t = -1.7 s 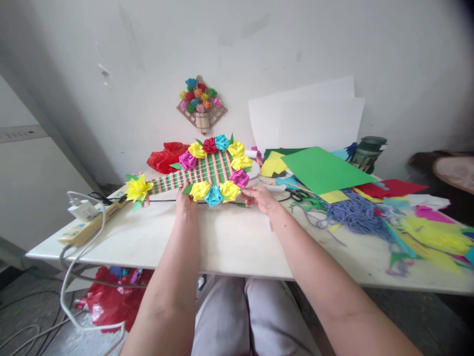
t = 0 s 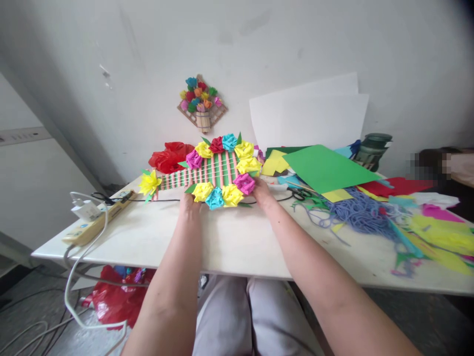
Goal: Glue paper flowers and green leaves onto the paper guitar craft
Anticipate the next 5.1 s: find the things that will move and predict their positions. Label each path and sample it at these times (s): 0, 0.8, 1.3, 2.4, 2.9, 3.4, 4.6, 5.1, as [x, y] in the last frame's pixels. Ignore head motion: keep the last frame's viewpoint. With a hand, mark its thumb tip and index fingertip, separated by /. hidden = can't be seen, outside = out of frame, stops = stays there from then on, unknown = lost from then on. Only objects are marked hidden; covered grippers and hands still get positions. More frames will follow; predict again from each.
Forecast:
paper guitar craft with colorful flowers: [210, 172] [200, 169] [202, 169] stops
right hand: [243, 182]/[244, 179] [238, 194]/[239, 196] [259, 175]/[262, 180] [257, 178]/[257, 177] [253, 185]/[256, 186] [245, 192]/[245, 191] [232, 201]/[236, 206] [290, 170]/[285, 171]

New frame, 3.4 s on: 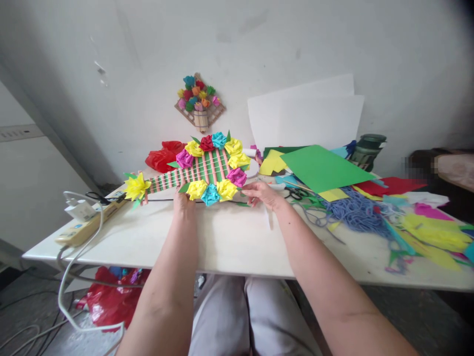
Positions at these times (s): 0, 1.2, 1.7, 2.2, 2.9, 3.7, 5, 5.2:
paper guitar craft with colorful flowers: [201, 169] [203, 170] [202, 170] [206, 172] [207, 174] [205, 172] [214, 171] [212, 170]
left hand: [183, 178]/[186, 180] [184, 177]/[185, 183] [184, 178]/[184, 184] [187, 178]/[186, 183] [190, 177]/[188, 180] [192, 178]/[188, 175] [208, 176]/[204, 169] [208, 177]/[205, 169]
right hand: [243, 192]/[243, 191] [230, 200]/[234, 206] [288, 170]/[283, 170] [266, 172]/[262, 171] [262, 173]/[263, 175] [262, 173]/[262, 173] [206, 162]/[203, 156] [206, 160]/[205, 155]

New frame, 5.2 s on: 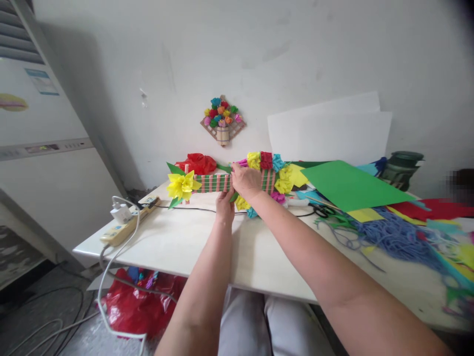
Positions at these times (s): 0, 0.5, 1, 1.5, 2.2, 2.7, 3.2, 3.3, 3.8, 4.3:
left hand: [235, 188]/[231, 181] [233, 191]/[231, 191] unknown
right hand: [234, 172]/[232, 168] [223, 198]/[223, 200] [227, 201]/[229, 204] [261, 195]/[267, 198] [226, 189]/[223, 191] [225, 184]/[223, 188] [233, 205]/[236, 210] [253, 190]/[254, 196] [319, 174]/[313, 190] unknown

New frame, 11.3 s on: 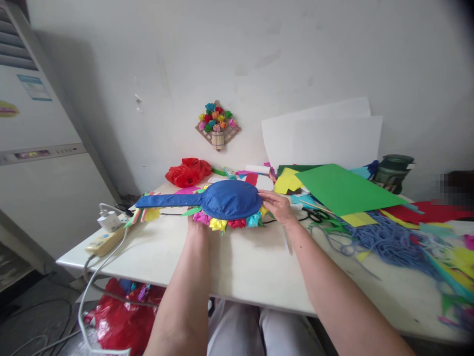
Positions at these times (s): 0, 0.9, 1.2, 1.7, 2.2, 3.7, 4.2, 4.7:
paper guitar craft with colorful flowers: [217, 200] [215, 187] [215, 184] [226, 181] [225, 191] [226, 197] [219, 181] [216, 176]
right hand: [264, 203]/[258, 196] [263, 200]/[261, 186] [263, 195]/[262, 186] [272, 189]/[271, 187] [272, 193]/[270, 194] [279, 190]/[277, 192] [255, 193]/[258, 199] [257, 183]/[257, 185]

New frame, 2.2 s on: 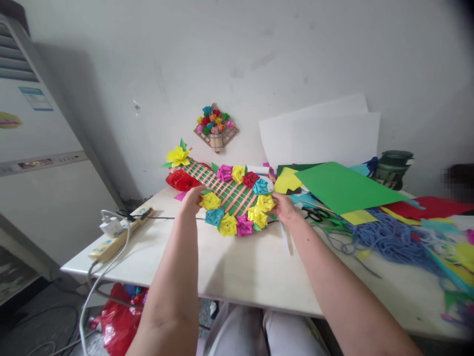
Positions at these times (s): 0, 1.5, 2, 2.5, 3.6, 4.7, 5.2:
paper guitar craft with colorful flowers: [224, 194] [225, 200] [218, 183] [216, 178] [211, 177] [219, 171] [221, 171]
left hand: [208, 188]/[206, 187] [203, 202]/[202, 198] [204, 189]/[202, 183] [204, 188]/[202, 183] [200, 185]/[198, 182] [212, 175]/[210, 172] [212, 173]/[213, 172]
right hand: [271, 194]/[269, 195] [278, 191]/[276, 192] [254, 194]/[257, 200] [256, 185]/[256, 187] [271, 172]/[269, 173] [239, 186]/[239, 190] [235, 191]/[238, 194]

